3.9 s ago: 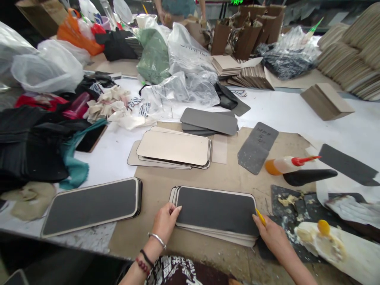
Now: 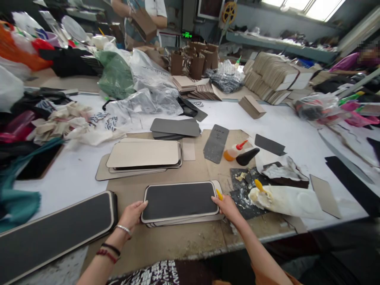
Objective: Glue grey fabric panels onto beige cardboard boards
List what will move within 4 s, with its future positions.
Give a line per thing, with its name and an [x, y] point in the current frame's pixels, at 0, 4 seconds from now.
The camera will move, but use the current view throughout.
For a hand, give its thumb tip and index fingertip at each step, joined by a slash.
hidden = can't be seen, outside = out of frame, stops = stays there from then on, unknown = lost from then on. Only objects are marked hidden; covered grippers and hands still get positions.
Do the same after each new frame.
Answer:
grey fabric panel: [180, 201] [20, 240]
beige cardboard board: [180, 202] [20, 241]
yellow-handled glue brush: [220, 196] [230, 204]
left hand: [150, 203]/[149, 206] [141, 215]/[140, 207]
right hand: [213, 197]/[216, 205] [226, 203]/[227, 202]

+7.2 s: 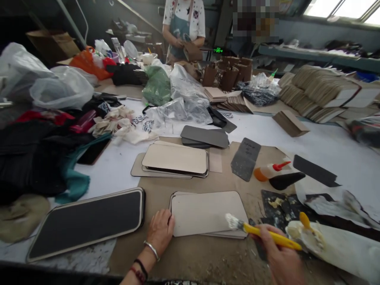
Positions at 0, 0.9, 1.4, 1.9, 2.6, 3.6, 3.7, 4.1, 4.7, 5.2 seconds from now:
yellow-handled glue brush: hidden [253, 214] [195, 202] [254, 209] [196, 223] [191, 253] [180, 252] [242, 235] [271, 230] [266, 223]

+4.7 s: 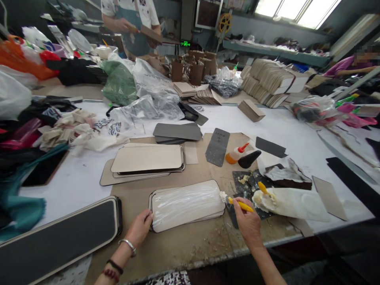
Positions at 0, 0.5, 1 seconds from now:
yellow-handled glue brush: [237, 203] [233, 198] [220, 214]
right hand: [234, 202]/[234, 202] [231, 196]/[231, 197] [218, 212]/[218, 213]

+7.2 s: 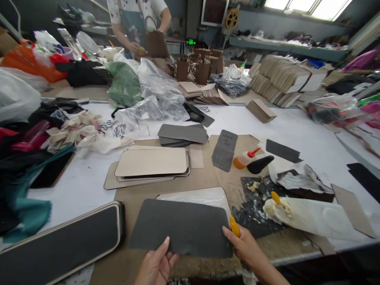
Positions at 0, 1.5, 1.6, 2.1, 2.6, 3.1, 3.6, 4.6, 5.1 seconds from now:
grey fabric panel: [181, 227] hidden hidden [191, 210] [194, 210] [192, 210] [192, 209] [189, 208] [187, 208]
beige cardboard board: [196, 199] [196, 199] [196, 199] [196, 199] [196, 199] [196, 199] [196, 199] [187, 206] [186, 207]
yellow-handled glue brush: [236, 230] hidden hidden [228, 202] [228, 202] [227, 201] [232, 203] [228, 200] [230, 200]

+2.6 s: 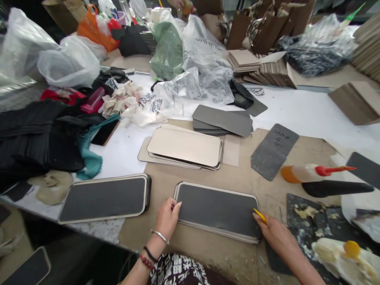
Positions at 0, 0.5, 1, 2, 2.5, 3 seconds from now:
beige cardboard board: [217, 211] [217, 211] [217, 211] [212, 208] [213, 211] [219, 219]
yellow-handled glue brush: [261, 216] [262, 216] [268, 222] [263, 216] [267, 218] [265, 255]
left hand: [181, 202]/[177, 211] [182, 203]/[177, 211] [177, 204]/[176, 200] [174, 203]/[173, 199] [182, 201]/[180, 205] [185, 201]/[179, 206]
right hand: [257, 217]/[257, 221] [258, 215]/[261, 221] [263, 220]/[261, 223] [253, 214]/[256, 219] [254, 214]/[259, 221] [255, 216]/[247, 223]

